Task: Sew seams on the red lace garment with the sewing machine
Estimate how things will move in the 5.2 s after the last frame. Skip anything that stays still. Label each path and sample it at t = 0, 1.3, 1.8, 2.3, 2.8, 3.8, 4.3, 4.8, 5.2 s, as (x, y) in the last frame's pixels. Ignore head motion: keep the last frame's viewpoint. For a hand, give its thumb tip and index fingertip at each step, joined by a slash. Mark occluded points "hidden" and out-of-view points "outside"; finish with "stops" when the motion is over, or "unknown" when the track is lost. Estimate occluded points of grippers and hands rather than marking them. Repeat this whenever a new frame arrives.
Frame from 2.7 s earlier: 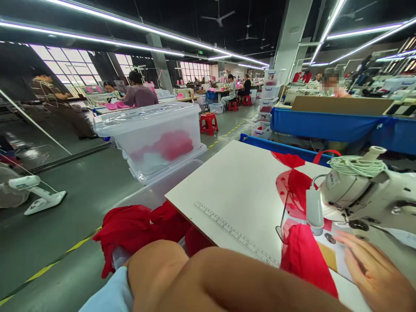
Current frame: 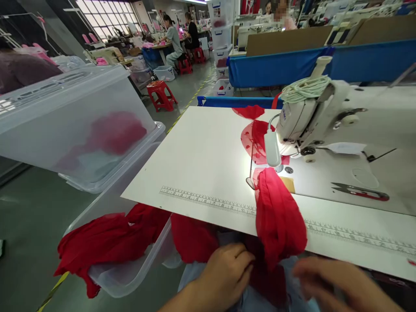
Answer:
red lace garment: (278, 217) (287, 212) (286, 216) (289, 206) (278, 219) (277, 215) (281, 212) (273, 212) (274, 212)
left hand: (245, 265)/(256, 263) (282, 229)/(296, 218) (294, 201)/(282, 213) (274, 202)/(273, 189) (288, 196)/(283, 199) (273, 191)/(280, 182) (274, 188)/(274, 182) (263, 182)/(270, 185) (263, 169)/(265, 173)
right hand: (299, 284)/(283, 274) (305, 202)/(299, 198) (313, 218)/(306, 207) (310, 194)/(304, 192) (299, 208)/(292, 204) unknown

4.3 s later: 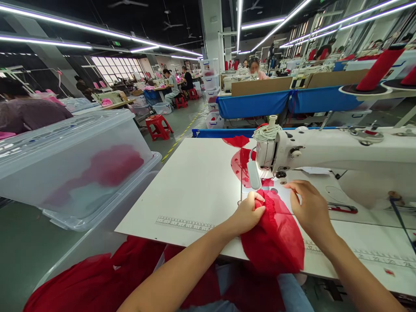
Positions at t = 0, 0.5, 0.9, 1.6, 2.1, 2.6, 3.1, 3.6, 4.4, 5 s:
left hand: (262, 209)/(262, 203) (253, 204)/(258, 207) (252, 192)/(253, 195) (255, 191)/(255, 193) (252, 191)/(255, 195) (249, 198)/(258, 198) (250, 196)/(257, 200) (249, 195)/(254, 203) (250, 193)/(254, 200) (253, 195)/(256, 202)
right hand: (285, 194)/(279, 192) (264, 205)/(254, 198) (270, 206)/(257, 197) (273, 204)/(260, 196) (274, 205)/(259, 195) (274, 203)/(261, 195) (275, 202)/(260, 193) (275, 200)/(261, 193) (274, 199)/(260, 192) (269, 205)/(262, 194)

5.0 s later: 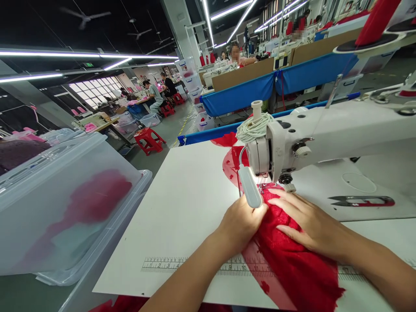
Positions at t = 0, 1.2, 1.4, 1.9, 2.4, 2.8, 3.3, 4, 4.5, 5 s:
red lace garment: (289, 256) (292, 256) (293, 256) (292, 253) (292, 254) (293, 253) (293, 254) (295, 256) (292, 256) (293, 248)
left hand: (256, 208)/(262, 217) (286, 250)/(271, 212) (284, 247)/(270, 210) (278, 234)/(268, 202) (281, 233)/(261, 220) (284, 243)/(269, 209) (287, 250)/(269, 210) (285, 248)/(265, 214) (284, 248)/(267, 214) (281, 246)/(268, 212)
right hand: (278, 219)/(267, 204) (296, 219)/(289, 226) (296, 217)/(288, 224) (292, 210)/(285, 217) (291, 215)/(279, 224) (295, 213)/(282, 223) (285, 207)/(275, 206) (270, 193)/(271, 199) (274, 210)/(286, 222) unknown

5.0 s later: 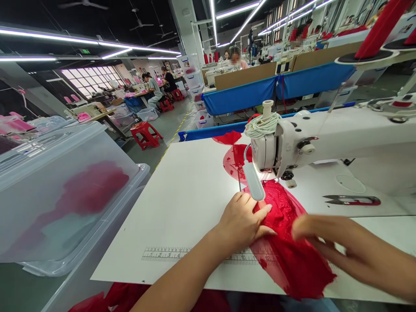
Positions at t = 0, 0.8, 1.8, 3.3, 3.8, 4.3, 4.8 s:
left hand: (279, 238)/(267, 207) (287, 239)/(266, 208) (281, 236)/(267, 202) (280, 224)/(262, 212) (286, 241)/(265, 210) (283, 236)/(266, 203) (280, 228)/(264, 199)

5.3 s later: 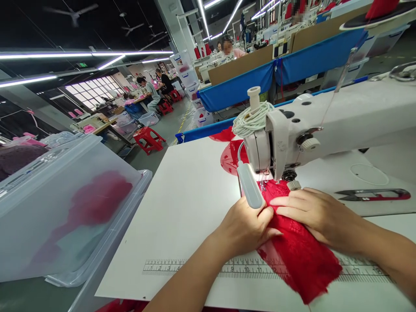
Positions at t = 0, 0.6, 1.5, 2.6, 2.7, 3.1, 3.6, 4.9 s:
red lace garment: (292, 243) (294, 243) (292, 239) (287, 231) (287, 229) (282, 226) (284, 226) (273, 214)
left hand: (288, 235)/(267, 214) (285, 238)/(268, 204) (285, 238)/(270, 201) (275, 227)/(266, 199) (274, 223)/(266, 200) (244, 175)/(250, 169) (253, 207)/(255, 204) (278, 225)/(256, 237)
right hand: (296, 212)/(275, 214) (299, 212)/(277, 213) (301, 209)/(279, 212) (301, 204)/(275, 204) (300, 203)/(274, 203) (300, 203)/(272, 203) (300, 201)/(277, 202) outside

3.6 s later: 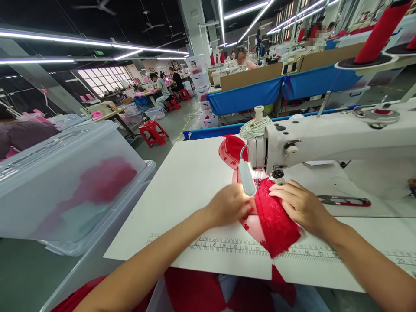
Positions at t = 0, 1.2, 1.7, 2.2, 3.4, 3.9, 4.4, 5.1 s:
red lace garment: (270, 217) (261, 202) (258, 201) (265, 202) (262, 199) (264, 194) (266, 193) (267, 201)
left hand: (246, 200)/(249, 197) (264, 210)/(246, 219) (255, 204)/(246, 217) (253, 225)/(265, 219) (254, 207)/(252, 206) unknown
right hand: (285, 198)/(267, 197) outside unknown

